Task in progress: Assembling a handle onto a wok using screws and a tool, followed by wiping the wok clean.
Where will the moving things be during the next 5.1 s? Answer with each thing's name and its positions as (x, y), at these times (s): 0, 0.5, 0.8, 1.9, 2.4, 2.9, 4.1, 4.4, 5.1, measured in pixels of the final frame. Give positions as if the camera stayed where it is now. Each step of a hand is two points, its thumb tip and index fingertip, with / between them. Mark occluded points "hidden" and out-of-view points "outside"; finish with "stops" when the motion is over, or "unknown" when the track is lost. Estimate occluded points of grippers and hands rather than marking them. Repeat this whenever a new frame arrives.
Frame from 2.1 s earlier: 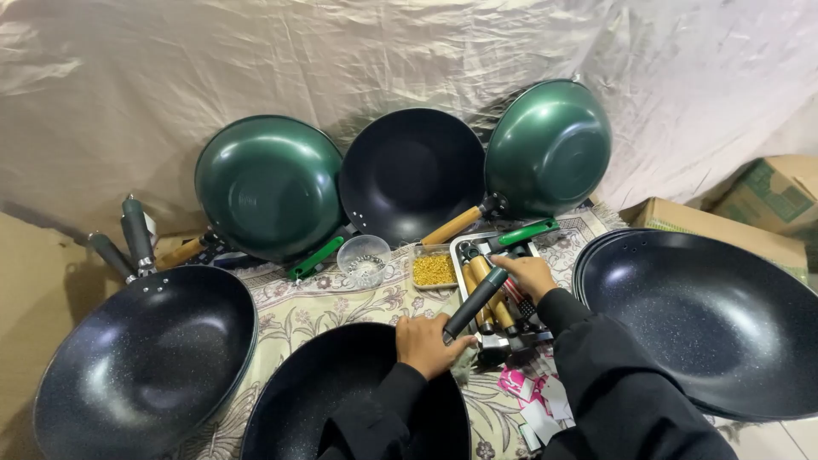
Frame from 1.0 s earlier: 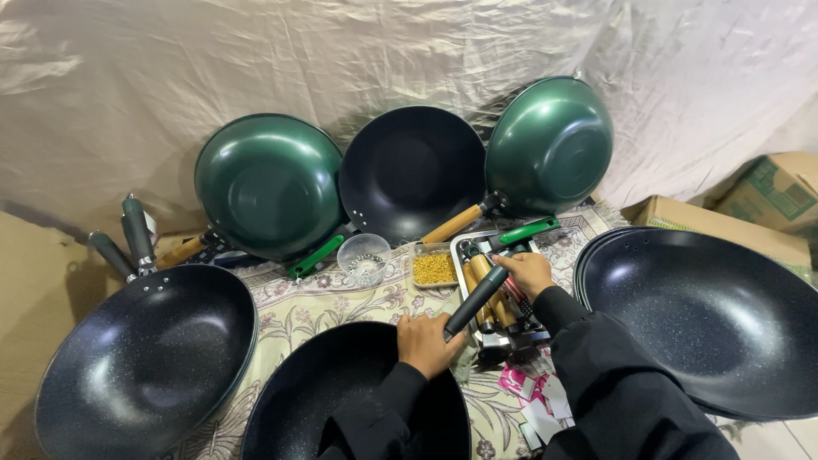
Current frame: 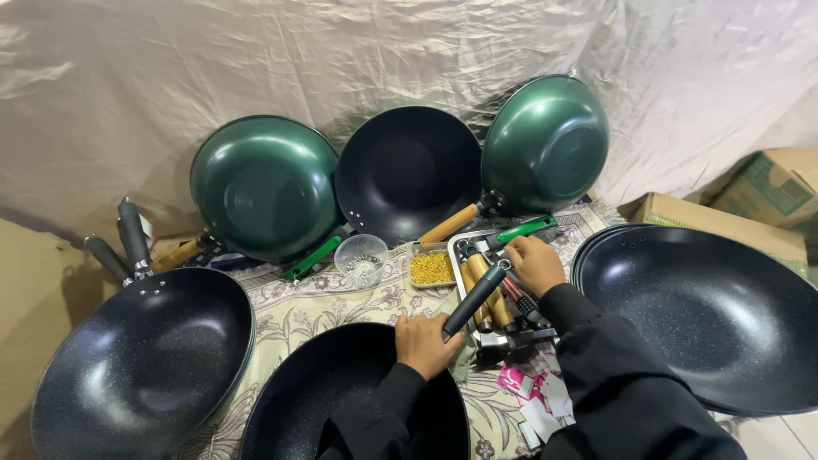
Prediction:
black wok with dark green handle: (350, 399) (351, 398) (351, 398) (350, 396) (351, 396) (350, 397) (353, 388) (354, 388) (346, 380)
right hand: (510, 250)/(512, 250) (514, 262)/(507, 259) (513, 261)/(508, 260) (511, 261)/(501, 251) (509, 263)/(508, 261) (512, 262)/(508, 262) (511, 267)/(511, 268) (514, 268)/(514, 270) (460, 272)/(450, 258)

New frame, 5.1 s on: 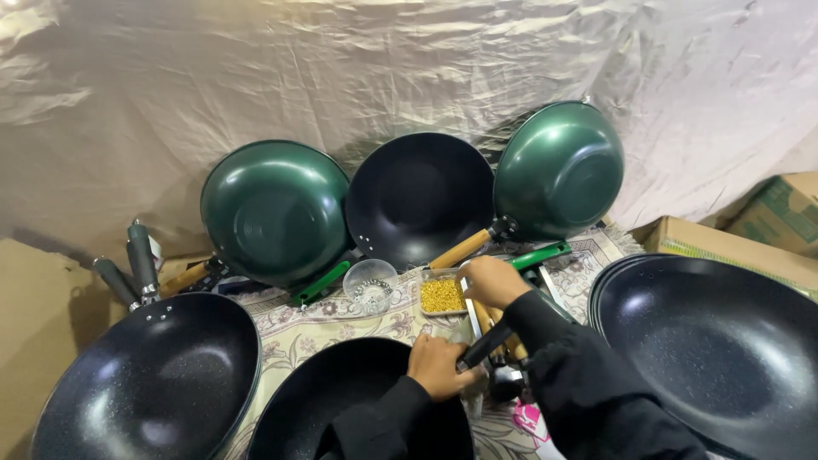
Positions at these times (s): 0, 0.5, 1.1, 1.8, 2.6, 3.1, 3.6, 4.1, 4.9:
thin tag string: hidden hidden hidden (434, 272) (450, 284) (484, 297) (509, 294) (519, 295) (512, 316)
left hand: (481, 371)/(457, 369) (429, 305)/(432, 302) (434, 298)/(430, 299) (434, 281)/(434, 279) (452, 282)/(452, 281) (478, 314)/(474, 312) (484, 320)/(477, 321) (493, 325)/(488, 329) (458, 324)/(450, 324)
right hand: (472, 298)/(462, 283) (446, 294)/(449, 292) (448, 292)/(455, 291) (446, 275)/(449, 275) (455, 289)/(457, 283) (494, 296)/(501, 292) (520, 296)/(521, 289) (524, 300)/(529, 299) (517, 318)/(528, 323)

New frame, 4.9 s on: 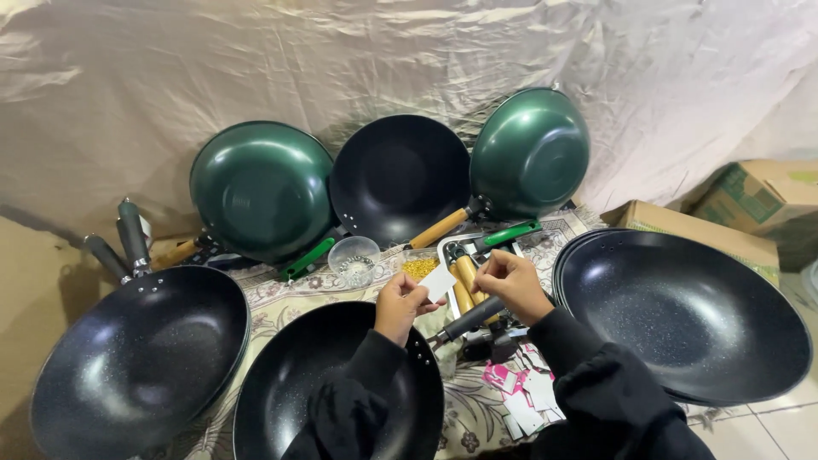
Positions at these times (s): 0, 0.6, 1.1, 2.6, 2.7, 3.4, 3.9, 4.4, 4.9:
thin tag string: (473, 282) (466, 275) (449, 285) (454, 283) (456, 280) hidden hidden hidden hidden
left hand: (426, 293)/(419, 293) (434, 292)/(420, 281) (449, 298)/(442, 288) (453, 296)/(443, 289) (449, 290)/(448, 287) (446, 298)/(445, 279) (448, 299)/(447, 274) stops
right hand: (478, 284)/(487, 288) (470, 282)/(476, 283) (452, 291)/(458, 289) (455, 290)/(459, 283) (456, 285)/(461, 280) (457, 279)/(457, 271) (458, 282)/(459, 279) stops

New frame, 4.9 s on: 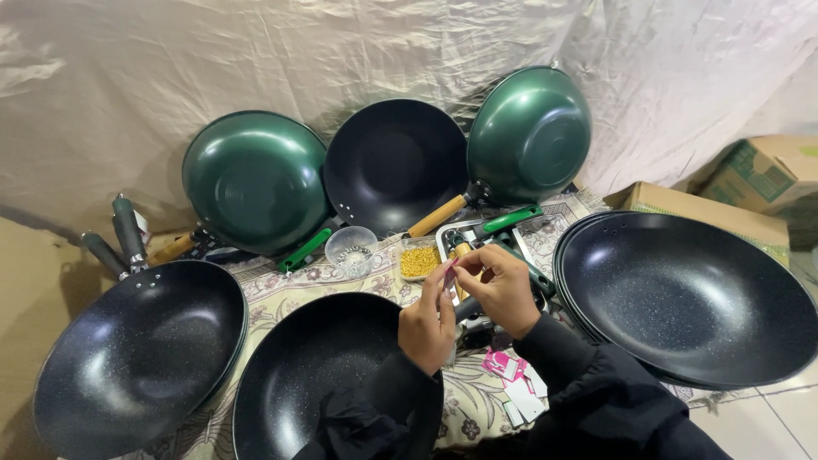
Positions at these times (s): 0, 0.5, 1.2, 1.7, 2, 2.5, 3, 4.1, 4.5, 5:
left hand: (442, 290)/(449, 260) (443, 290)/(451, 266) (444, 287)/(451, 282) (477, 299)/(445, 255) (461, 295)/(440, 290) (457, 296)/(434, 274) (458, 296)/(438, 269) (464, 293)/(449, 268) (443, 276)/(452, 267) (450, 280)/(447, 275)
right hand: (455, 271)/(459, 270) (456, 274)/(458, 271) (454, 272)/(453, 269) (445, 277)/(443, 275) (444, 276)/(444, 275) (440, 280)/(443, 275) (446, 281)/(448, 281) (451, 277)/(452, 276) (451, 273)/(453, 273) (448, 282)/(450, 281)

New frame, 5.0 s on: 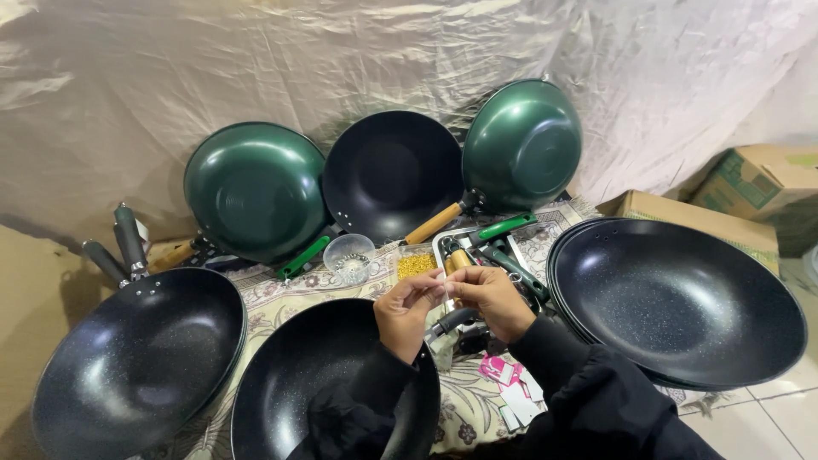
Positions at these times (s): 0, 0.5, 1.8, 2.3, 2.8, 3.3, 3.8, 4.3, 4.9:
black wok with dark green handle: (326, 383) (326, 383) (326, 383) (326, 383) (326, 383) (326, 383) (327, 380) (321, 386) (306, 394)
pink and white paper tag: (444, 286) (429, 295) (415, 284) (420, 296) (426, 293) (449, 295) (501, 280) (484, 276) (443, 284)
thin tag string: hidden (429, 285) (418, 279) (428, 288) (429, 284) (446, 276) (487, 259) (488, 262) (445, 278)
left hand: (444, 285)/(441, 281) (432, 279)/(430, 286) (394, 266)/(395, 271) (414, 268)/(413, 276) (423, 271)/(422, 279) (449, 271)/(445, 274) (456, 330)/(437, 318) (437, 325)/(414, 326) (397, 332)/(379, 343)
right hand: (443, 288)/(445, 287) (433, 289)/(431, 293) (441, 294)/(443, 292) (443, 291)/(444, 285) (442, 289)/(443, 278) (452, 282)/(452, 274) (492, 262)/(492, 258) (494, 265)/(494, 264) (449, 282)/(451, 284)

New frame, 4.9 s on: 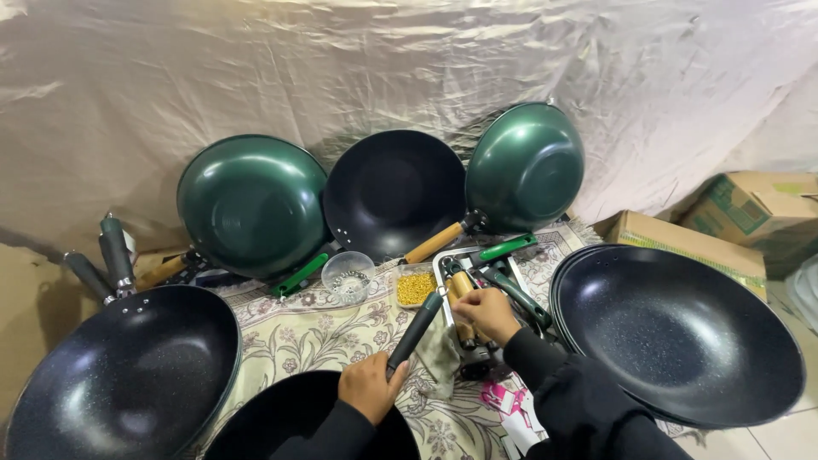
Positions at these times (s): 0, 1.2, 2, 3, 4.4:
thin tag string: (452, 304) (443, 295) stops
left hand: (404, 361)/(384, 372) (440, 298)/(437, 294) (442, 298)/(439, 298) (436, 283)/(437, 286) (438, 291)/(434, 276)
right hand: (456, 309)/(458, 311) (443, 300)/(442, 297) (443, 302)/(441, 297) (449, 294)/(447, 288) (444, 301)/(447, 291)

